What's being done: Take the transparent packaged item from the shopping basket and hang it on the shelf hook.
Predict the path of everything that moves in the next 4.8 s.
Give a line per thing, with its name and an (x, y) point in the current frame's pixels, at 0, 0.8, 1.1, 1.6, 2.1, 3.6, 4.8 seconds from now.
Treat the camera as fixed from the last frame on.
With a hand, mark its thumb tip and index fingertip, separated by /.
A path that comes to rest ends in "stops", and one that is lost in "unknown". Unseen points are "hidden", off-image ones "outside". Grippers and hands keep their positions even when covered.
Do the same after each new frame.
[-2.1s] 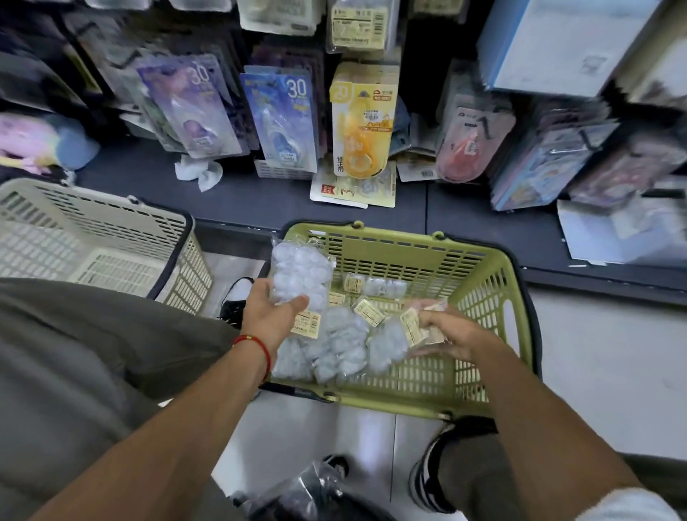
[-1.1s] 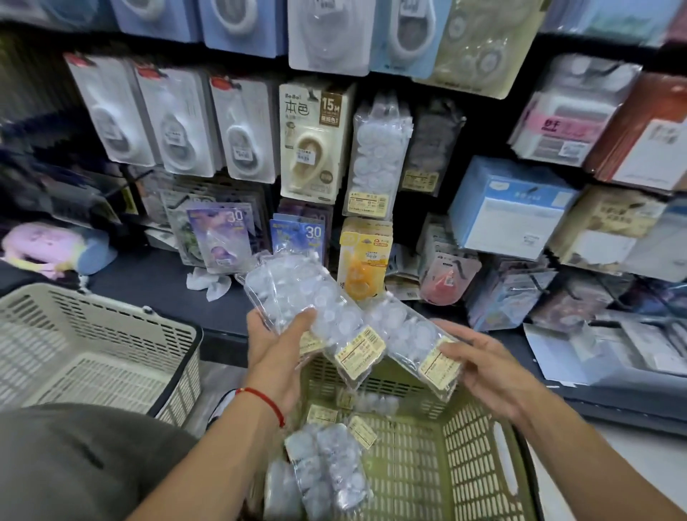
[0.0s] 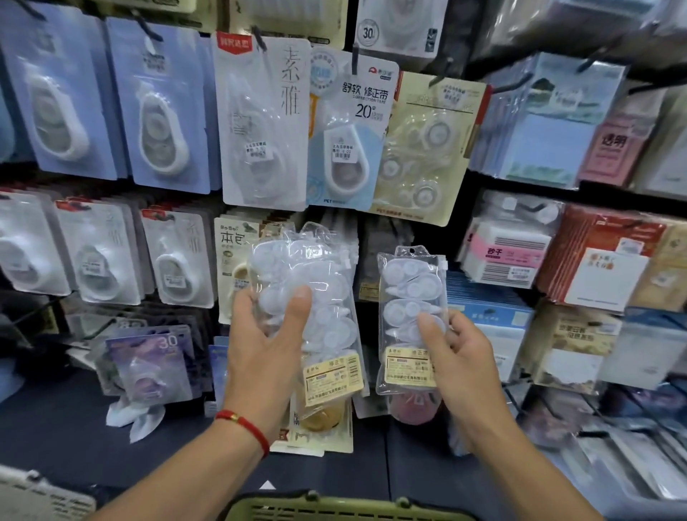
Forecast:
clear correction tape pack with yellow label: (273, 285) (296, 297) (296, 306) (278, 298) (286, 304) (396, 323) (383, 285)
clear correction tape pack with yellow label: (325, 328) (321, 295) (319, 312) (316, 323) (328, 326) hidden hidden
clear correction tape pack with yellow label: (412, 320) (345, 348) (358, 342) (412, 323) (392, 268) hidden hidden
left hand: (306, 284)/(288, 285) (335, 316)/(312, 313) (344, 325)/(317, 310) (321, 318)/(295, 303) (340, 330)/(308, 308) (350, 371)/(351, 318) (310, 372)/(332, 313)
right hand: (420, 312)/(412, 319) (357, 353)/(354, 364) (378, 337)/(369, 344) (429, 314)/(421, 336) (389, 343)/(387, 333) (410, 327)/(412, 351) (374, 317)/(376, 274)

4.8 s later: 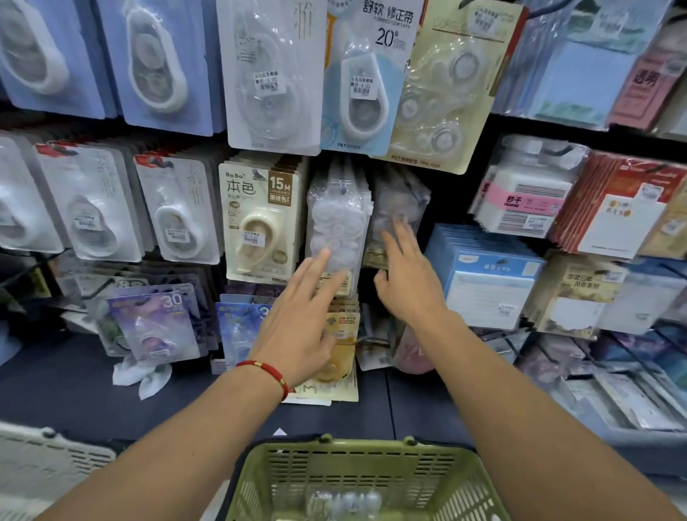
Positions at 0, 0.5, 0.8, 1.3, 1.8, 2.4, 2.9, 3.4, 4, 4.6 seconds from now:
clear correction tape pack with yellow label: hidden outside outside outside outside outside outside outside outside (305, 438)
clear correction tape pack with yellow label: hidden hidden hidden hidden hidden hidden hidden outside outside (384, 443)
left hand: (324, 325)/(345, 266) (273, 437)/(298, 409) outside outside outside outside outside outside outside (335, 476)/(326, 430)
right hand: (385, 271)/(386, 228) (355, 411)/(350, 413) outside outside outside outside/(320, 511) outside/(341, 519) outside outside (385, 397)/(436, 435)

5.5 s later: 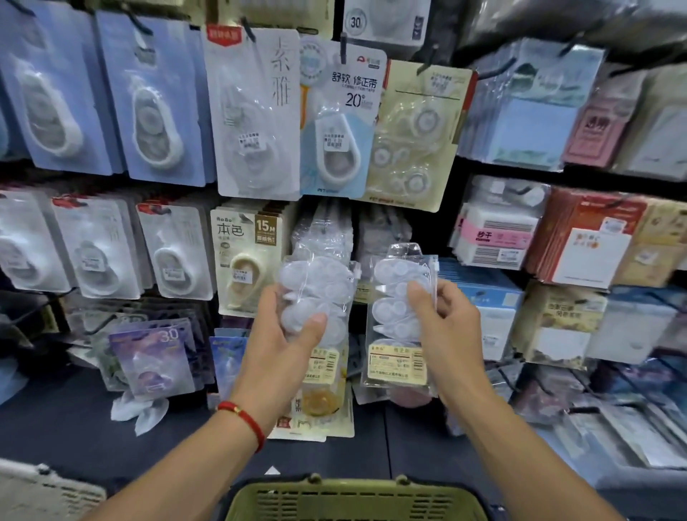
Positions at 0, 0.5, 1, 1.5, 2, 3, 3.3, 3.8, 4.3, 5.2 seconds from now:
clear correction tape pack with yellow label: (301, 301) (284, 296) (282, 294) (300, 303) (305, 327) (388, 299) (392, 303) (382, 260) stops
clear correction tape pack with yellow label: (320, 317) (303, 312) (303, 314) (332, 321) (395, 300) hidden hidden hidden hidden hidden
clear correction tape pack with yellow label: (400, 320) (390, 298) (392, 302) (383, 245) hidden hidden hidden hidden hidden hidden
left hand: (322, 312)/(306, 286) (306, 309)/(290, 291) (304, 309)/(288, 288) (334, 328)/(305, 292) (316, 322)/(298, 292) (357, 366)/(357, 303) (364, 372)/(366, 300) (332, 358)/(346, 300) (297, 387)/(318, 346) outside
right hand: (412, 280)/(407, 288) (400, 259)/(396, 276) (405, 261)/(399, 281) (355, 287)/(353, 310) (414, 252)/(409, 281) (411, 264)/(403, 285) (415, 258)/(409, 283) (381, 319)/(379, 285) (375, 331)/(365, 309) outside

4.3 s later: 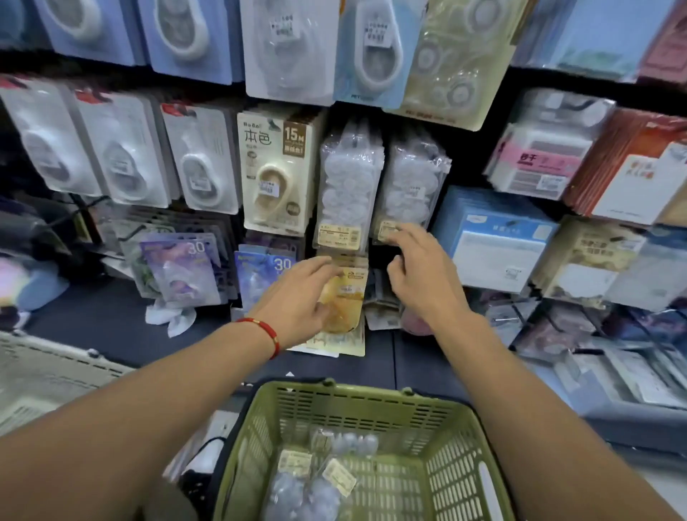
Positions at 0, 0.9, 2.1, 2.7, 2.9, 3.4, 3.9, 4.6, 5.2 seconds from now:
clear correction tape pack with yellow label: (288, 486) (288, 486) (287, 465) (278, 434) (260, 434) (293, 406) (353, 330) (357, 258) (309, 204)
clear correction tape pack with yellow label: (325, 496) (325, 496) (321, 478) (306, 469) (287, 476) (307, 464) (389, 360) (374, 258) (325, 210)
clear correction tape pack with yellow label: (346, 443) (346, 443) (346, 443) (311, 486) (310, 485) (351, 440) (398, 341) (428, 267) (421, 223)
left hand: (319, 301)/(340, 267) (246, 497)/(264, 443) (277, 472)/(264, 450) (265, 453)/(265, 448) (250, 455)/(251, 449) (288, 423)/(304, 414) (377, 371)/(355, 329) (362, 266)/(353, 234) (328, 224)/(306, 192)
right hand: (397, 256)/(389, 234) (271, 492)/(310, 466) (358, 455)/(374, 455) (338, 491)/(340, 478) (332, 484)/(326, 459) (371, 363)/(368, 365) (400, 325)/(398, 312) (429, 249)/(438, 232) (441, 191)/(443, 183)

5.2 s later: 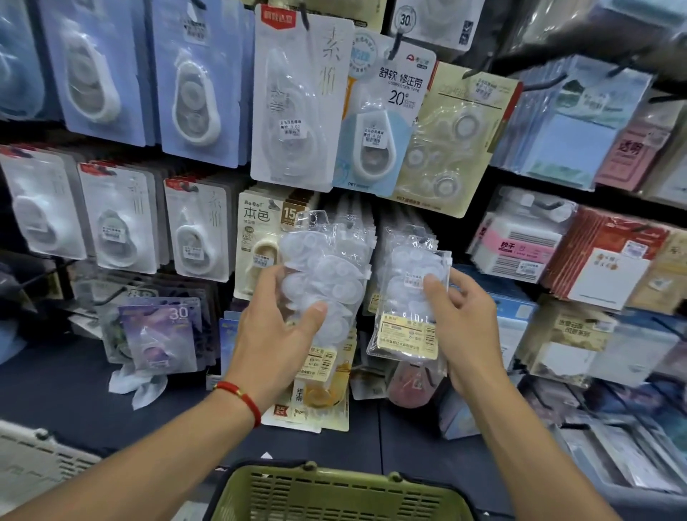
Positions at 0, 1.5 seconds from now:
clear correction tape pack with yellow label: (306, 285) (384, 317)
clear correction tape pack with yellow label: (412, 303) (415, 245)
left hand: (323, 303)/(303, 271) (378, 334)/(370, 289)
right hand: (431, 273)/(432, 265) (412, 307)/(413, 306)

